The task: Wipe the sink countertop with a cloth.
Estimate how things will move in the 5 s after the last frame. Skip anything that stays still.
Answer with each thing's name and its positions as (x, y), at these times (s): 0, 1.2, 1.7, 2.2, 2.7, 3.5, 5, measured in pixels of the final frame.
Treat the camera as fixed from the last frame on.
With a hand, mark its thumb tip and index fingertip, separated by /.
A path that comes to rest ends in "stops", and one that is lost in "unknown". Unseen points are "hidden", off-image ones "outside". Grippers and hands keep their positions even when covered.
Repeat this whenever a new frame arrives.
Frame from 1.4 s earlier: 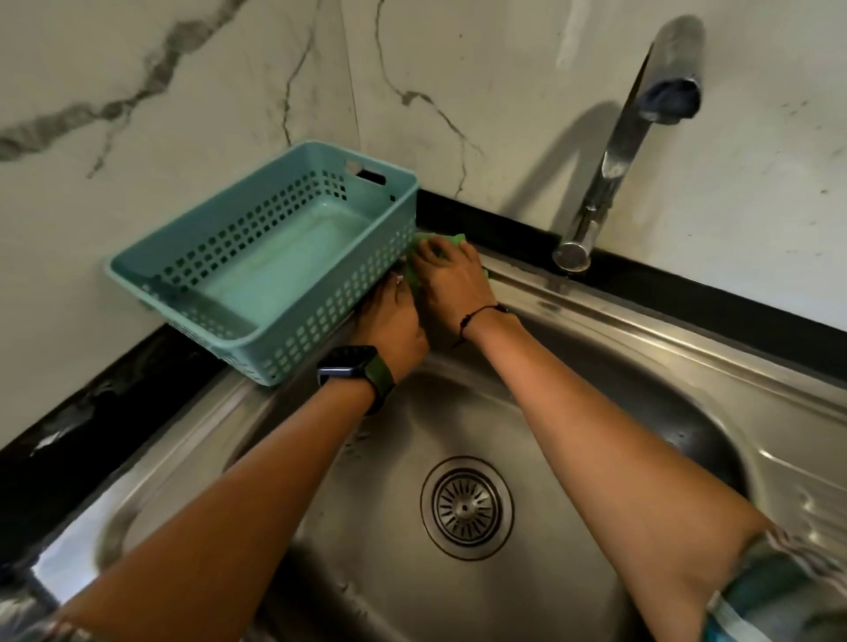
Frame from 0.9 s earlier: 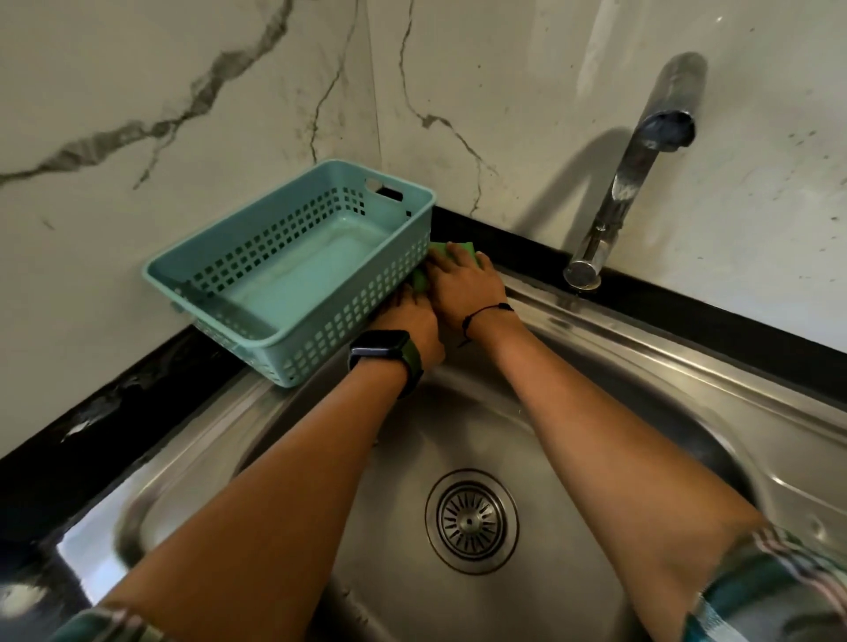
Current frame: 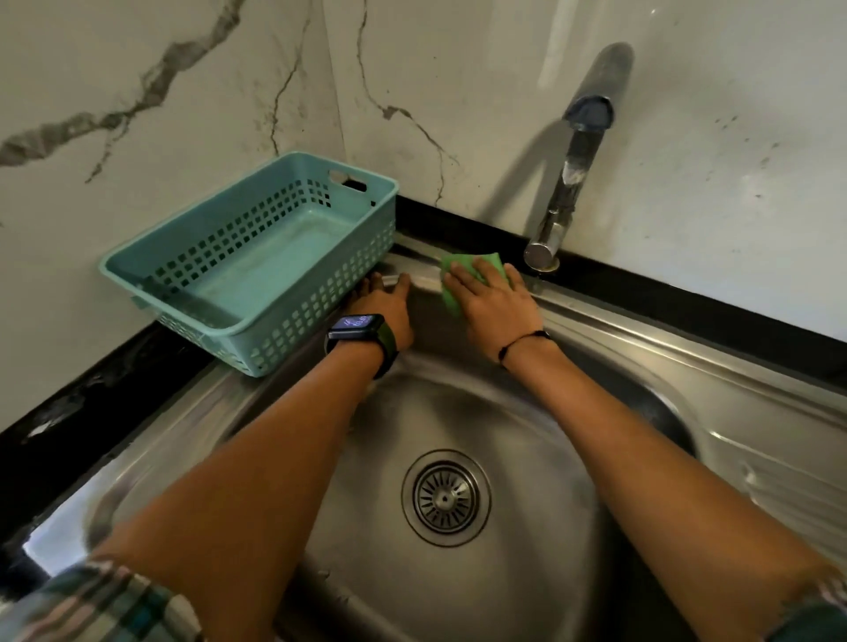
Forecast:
green cleaning cloth: (472, 275) outside outside outside hidden outside outside
left hand: (397, 325)/(402, 268) outside outside outside outside outside outside
right hand: (467, 309)/(445, 269) outside outside outside unknown

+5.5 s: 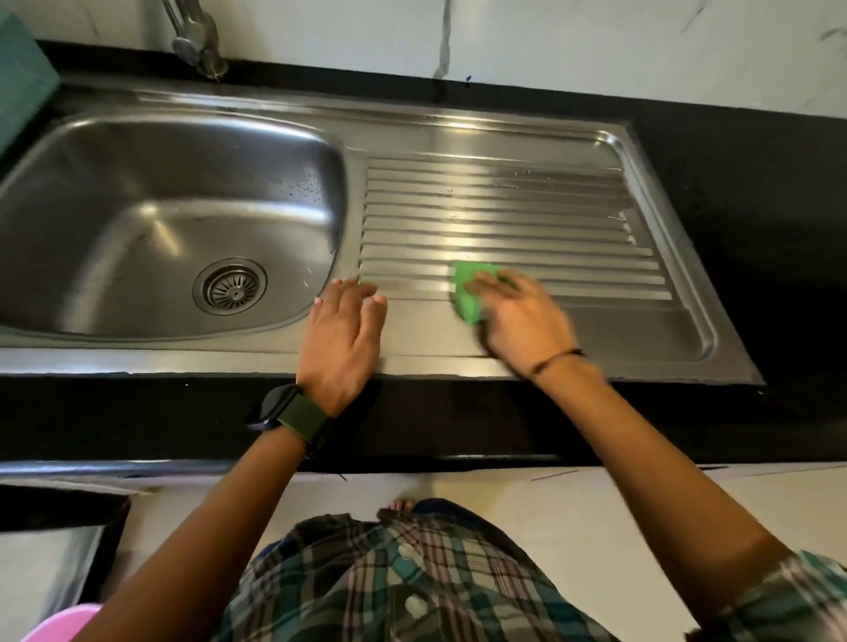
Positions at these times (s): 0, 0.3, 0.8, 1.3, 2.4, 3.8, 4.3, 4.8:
green cleaning cloth: (479, 291) (597, 277) (563, 241) (423, 214) (509, 191) (606, 187) (383, 164) (380, 227)
left hand: (378, 295)/(379, 290) (422, 262)/(405, 239) (412, 218)/(397, 204) (404, 199)/(392, 182) (406, 198)/(390, 174) (410, 203)/(392, 178) (405, 198)/(379, 171) (328, 180)/(342, 182)
right hand: (490, 317)/(473, 281) (578, 289)/(588, 274) (571, 261)/(565, 233) (388, 238)/(377, 201) (508, 213)/(495, 183) (591, 189)/(596, 183) (368, 177)/(356, 159) (373, 264)/(347, 251)

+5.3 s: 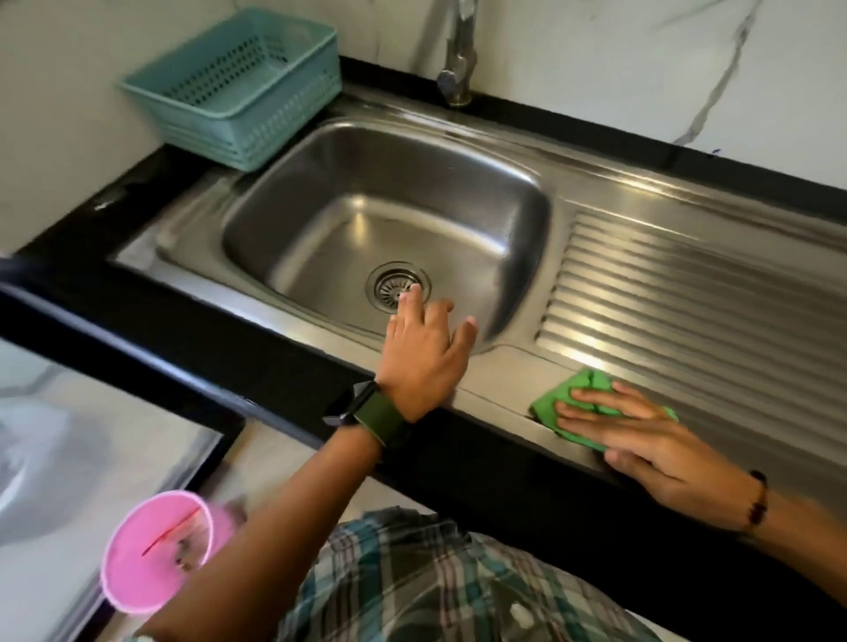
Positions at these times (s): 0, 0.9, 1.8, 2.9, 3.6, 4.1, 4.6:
green cleaning cloth: (585, 406) (500, 397) (437, 378) (206, 260) (307, 310) (358, 324) (409, 339)
left hand: (468, 318)/(452, 304) (355, 343)/(332, 325) (246, 298)/(253, 294) (171, 218)/(182, 196) (257, 217)/(250, 190) (227, 219)/(222, 200) (293, 232)/(295, 216)
right hand: (592, 440)/(553, 411) (521, 424)/(479, 395) (440, 397)/(414, 365) (195, 282)/(175, 260) (315, 328)/(294, 300) (215, 276)/(206, 248) (402, 357)/(395, 341)

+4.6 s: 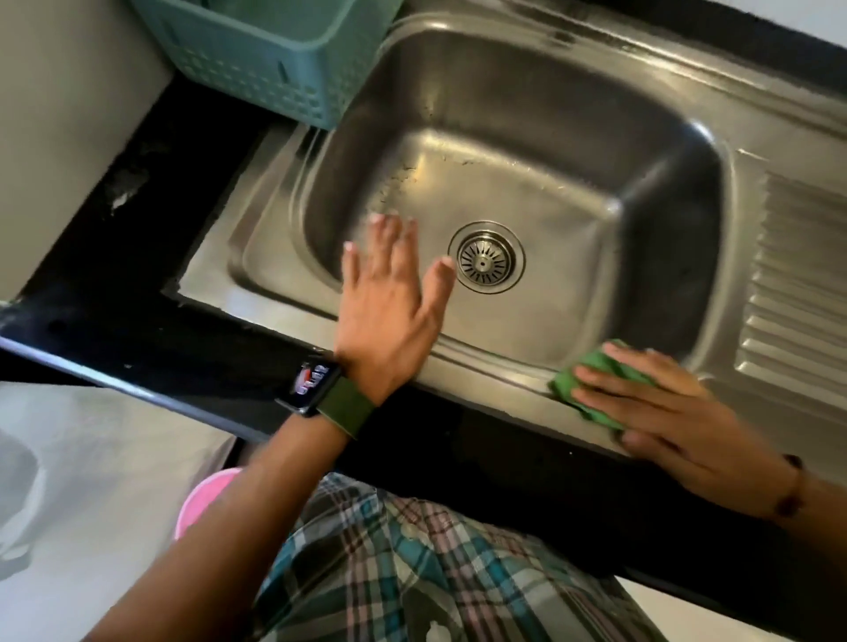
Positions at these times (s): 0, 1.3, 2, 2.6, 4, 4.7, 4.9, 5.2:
green cleaning cloth: (602, 388) (766, 353) (846, 297) outside outside (508, 192) (481, 1) outside
left hand: (445, 255)/(410, 209) (753, 386)/(716, 320) (833, 342)/(814, 279) outside/(798, 283) (758, 355)/(757, 340) (476, 169)/(474, 160) (452, 14)/(439, 25) outside
right hand: (609, 420)/(568, 380) (760, 382)/(733, 326) (818, 310)/(811, 277) (840, 239)/outside outside (535, 164)/(513, 156) outside outside

